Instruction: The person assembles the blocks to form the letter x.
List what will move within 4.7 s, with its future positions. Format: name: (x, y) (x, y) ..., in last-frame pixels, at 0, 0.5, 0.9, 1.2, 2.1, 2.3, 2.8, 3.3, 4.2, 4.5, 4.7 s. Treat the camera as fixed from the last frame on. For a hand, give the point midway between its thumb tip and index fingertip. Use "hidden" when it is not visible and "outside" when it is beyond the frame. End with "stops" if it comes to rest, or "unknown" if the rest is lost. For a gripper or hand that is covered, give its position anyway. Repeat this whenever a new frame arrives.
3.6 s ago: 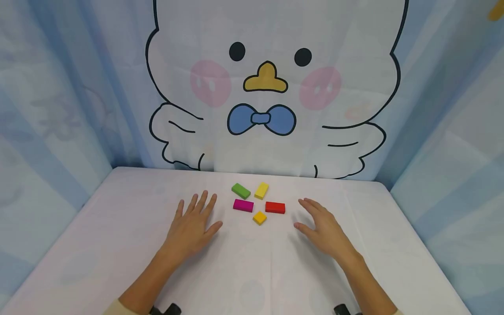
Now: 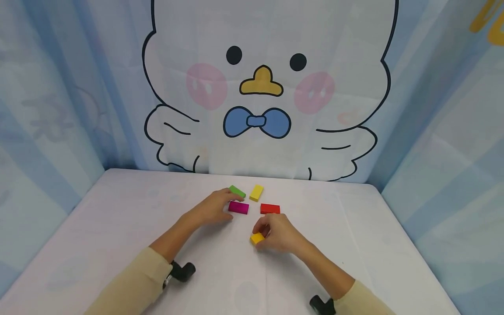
small orange-yellow square block: (257, 238) (252, 247) stops
magenta rectangular block: (239, 207) (239, 207) (240, 207) (240, 207) (238, 209) (236, 211) (233, 216) (230, 226) (230, 250) (232, 254) (233, 257)
left hand: (240, 209) (240, 209) (244, 209) (243, 209) (243, 208) (241, 209) (238, 216) (236, 225) (235, 248) (238, 254) (240, 258)
right hand: (255, 239) (251, 248) (252, 249) (252, 249) (252, 249) (252, 248) (262, 245) (260, 258) (262, 263) unknown

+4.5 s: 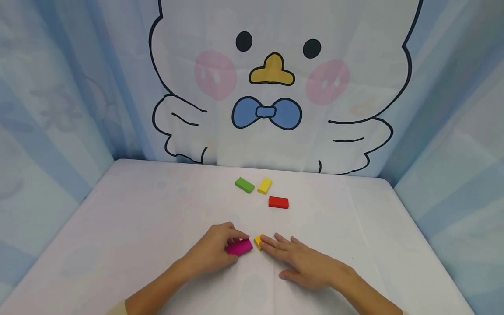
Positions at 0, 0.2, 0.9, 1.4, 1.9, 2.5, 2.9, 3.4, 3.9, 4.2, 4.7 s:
magenta rectangular block: (240, 248) (242, 251) (245, 253) stops
left hand: (246, 248) (248, 251) (248, 255) (250, 254) (250, 254) (248, 252) (247, 247) (251, 241) (258, 248) (257, 250) unknown

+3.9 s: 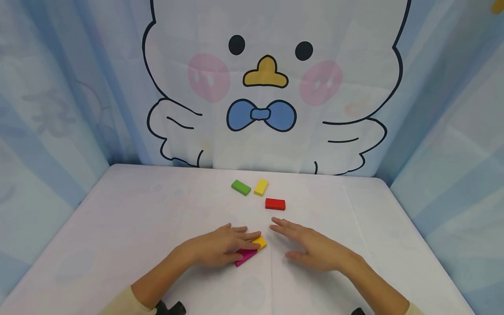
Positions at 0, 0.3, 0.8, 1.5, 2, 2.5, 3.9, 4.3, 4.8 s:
red rectangular block: (275, 204) (275, 204) (275, 204) (275, 204) (275, 204) (274, 205) (279, 219) (279, 228) (280, 243)
right hand: (278, 240) (280, 232) (281, 209) (276, 202) (274, 202) (273, 204) (278, 217) (278, 226) (278, 241)

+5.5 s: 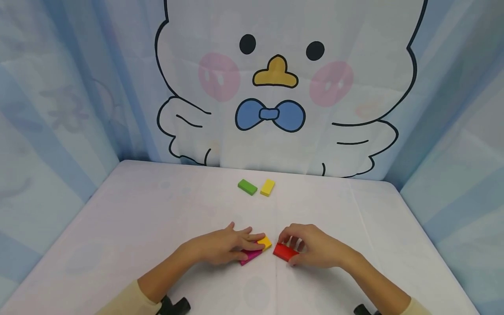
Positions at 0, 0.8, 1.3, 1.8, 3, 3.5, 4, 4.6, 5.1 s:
red rectangular block: (285, 254) (281, 259) (277, 261) stops
right hand: (284, 252) (283, 259) (277, 261) (275, 261) (277, 258) (277, 253) (273, 254) unknown

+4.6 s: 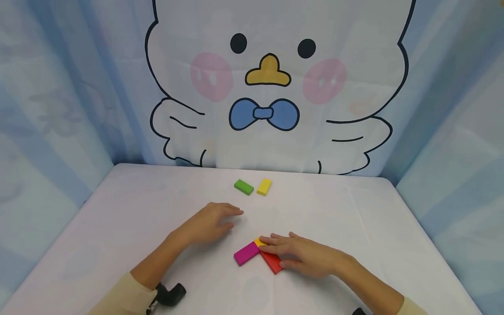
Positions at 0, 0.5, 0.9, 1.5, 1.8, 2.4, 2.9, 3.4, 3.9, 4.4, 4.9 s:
green rectangular block: (244, 187) (244, 187) (244, 187) (244, 187) (244, 187) (244, 189) (243, 196) (243, 203) (244, 210) (246, 218) (249, 225)
left hand: (241, 219) (240, 192) (240, 184) (247, 185) (248, 186) (247, 188) (247, 195) (248, 203) (249, 210) (251, 218) (253, 225)

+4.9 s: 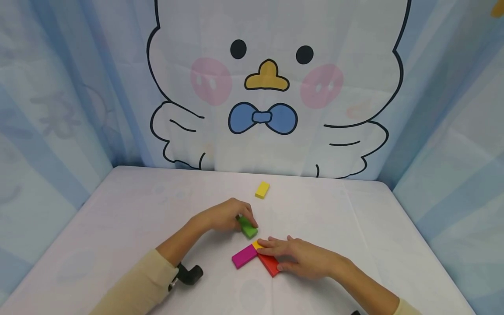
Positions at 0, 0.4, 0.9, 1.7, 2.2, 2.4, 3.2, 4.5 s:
left hand: (252, 227) (252, 231) (254, 233) (254, 233) (254, 234) (254, 234) (249, 237) (253, 248)

